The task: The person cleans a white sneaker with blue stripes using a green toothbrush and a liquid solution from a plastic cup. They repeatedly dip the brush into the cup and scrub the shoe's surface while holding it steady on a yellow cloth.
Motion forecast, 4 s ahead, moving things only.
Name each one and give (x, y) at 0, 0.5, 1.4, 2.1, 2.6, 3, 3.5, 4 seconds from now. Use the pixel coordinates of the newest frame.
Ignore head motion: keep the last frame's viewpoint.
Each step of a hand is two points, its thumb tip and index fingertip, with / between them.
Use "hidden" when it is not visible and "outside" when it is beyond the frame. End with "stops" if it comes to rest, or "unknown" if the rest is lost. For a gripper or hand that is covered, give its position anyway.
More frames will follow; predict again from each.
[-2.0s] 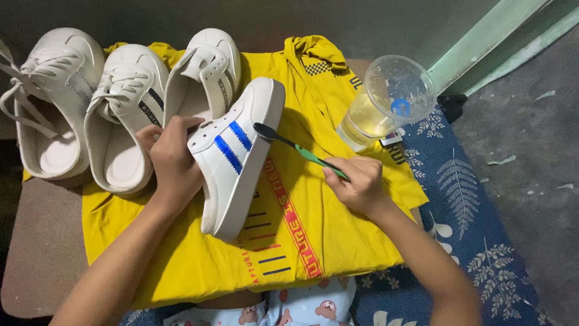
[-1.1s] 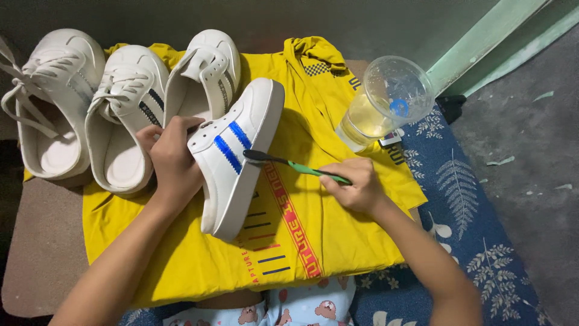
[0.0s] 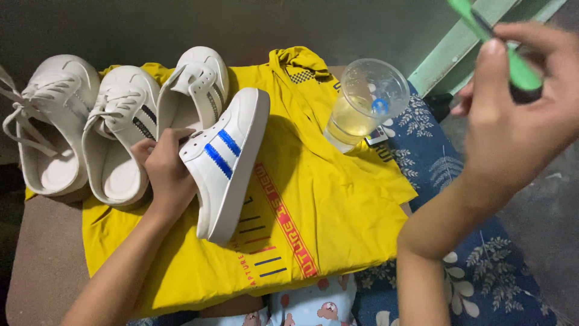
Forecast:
green and black toothbrush: (469, 14) (445, 82) (358, 106) (357, 104) (362, 102) (365, 104) (363, 103) (361, 99)
right hand: (493, 41)/(513, 24) (467, 76)/(475, 74) (361, 94)/(369, 90) (362, 87)/(374, 82) (363, 85)/(375, 84) (365, 92)/(373, 90) (362, 87)/(374, 84) (358, 87)/(370, 83)

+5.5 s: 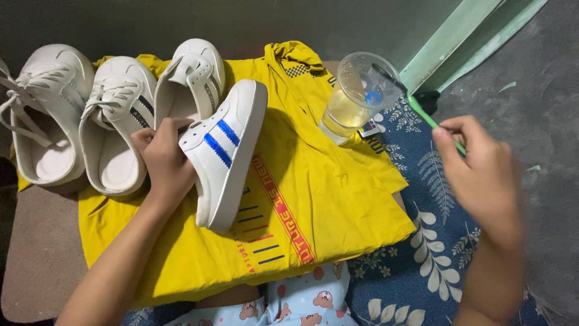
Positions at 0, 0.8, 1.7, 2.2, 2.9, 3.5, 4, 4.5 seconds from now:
green and black toothbrush: (420, 110) (408, 111) (405, 120) (391, 126) (387, 131) (398, 129) (405, 123) (404, 117)
left hand: (207, 136)/(191, 124) (207, 137)/(192, 123) (365, 245)/(358, 187) (386, 206)/(423, 208) (361, 183)/(398, 171) unknown
right hand: (440, 137)/(445, 130) (431, 130)/(431, 123) (423, 136)/(427, 145) (406, 144)/(412, 150) (402, 150)/(409, 140) (413, 149)/(421, 138) (427, 142)/(432, 145) (422, 147)/(427, 128)

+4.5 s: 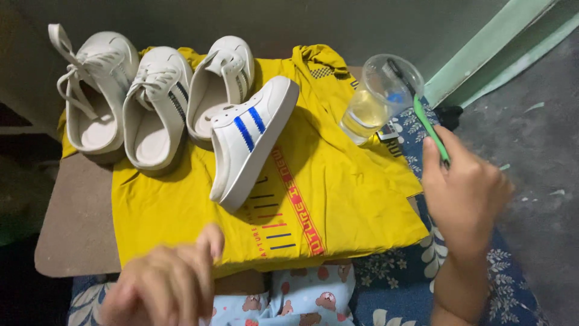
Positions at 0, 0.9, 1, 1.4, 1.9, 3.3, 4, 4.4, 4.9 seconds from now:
green and black toothbrush: (422, 116) (431, 110) (420, 102) (305, 125) (316, 143) (318, 141) (305, 156) (307, 147) (298, 166)
left hand: (128, 285)/(164, 325) (184, 59)/(199, 68) (196, 90)/(194, 68) (205, 142)/(224, 103) (215, 123)/(227, 101) (235, 125)/(225, 111) (237, 127)/(228, 112) (240, 126)/(226, 110) (242, 127)/(228, 110)
right hand: (438, 145)/(444, 128) (444, 139)/(447, 125) (431, 135)/(434, 122) (321, 144)/(322, 138) (331, 155)/(337, 147) (329, 148)/(332, 143) (321, 165)/(325, 160) (317, 155)/(321, 147) (314, 172)/(313, 161)

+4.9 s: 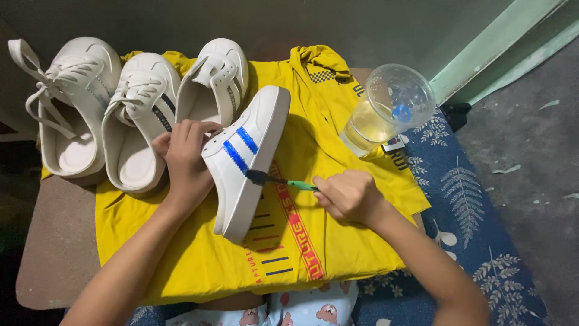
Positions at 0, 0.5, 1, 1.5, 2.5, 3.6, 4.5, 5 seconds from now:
green and black toothbrush: (300, 185) (320, 150) (306, 181) (315, 170) (308, 204) (315, 158) (306, 176) (314, 158)
right hand: (318, 193)/(316, 179) (332, 164)/(334, 152) (323, 189)/(320, 176) (331, 183)/(330, 168) (324, 201)/(320, 188) (334, 169)/(329, 152) (323, 183)/(335, 182) (330, 170)/(326, 157)

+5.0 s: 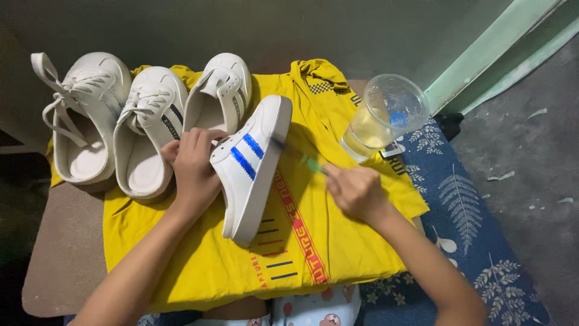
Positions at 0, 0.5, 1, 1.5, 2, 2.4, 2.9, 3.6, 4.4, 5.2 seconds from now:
green and black toothbrush: (313, 165) (309, 175) (310, 165) (313, 162) (318, 161) (312, 169) (306, 178) (306, 186) (310, 173) (514, 21)
right hand: (328, 176)/(325, 164) (324, 185)/(328, 181) (325, 179)/(329, 175) (328, 174)/(333, 171) (330, 174)/(328, 161) (328, 181)/(327, 171) (325, 185)/(325, 176) (325, 195)/(315, 180) (328, 183)/(316, 173) (539, 67)/(546, 37)

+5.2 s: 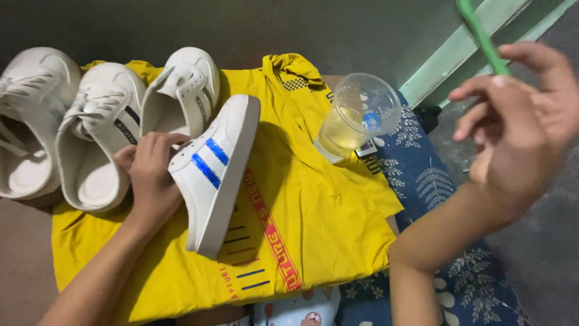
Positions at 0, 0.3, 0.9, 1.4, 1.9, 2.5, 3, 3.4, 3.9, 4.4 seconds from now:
green and black toothbrush: (473, 23) (460, 66) (426, 121) (422, 136) (404, 137) (387, 131) (384, 126) (395, 122) (394, 112) (386, 114)
right hand: (498, 72)/(504, 41) (503, 105)/(510, 85) (458, 107)/(484, 108) (449, 114)/(467, 140) (423, 143)/(442, 137) (412, 137)/(420, 124) (401, 137)/(409, 109) (411, 122)/(418, 97) (422, 108)/(429, 69) (408, 102)/(420, 68)

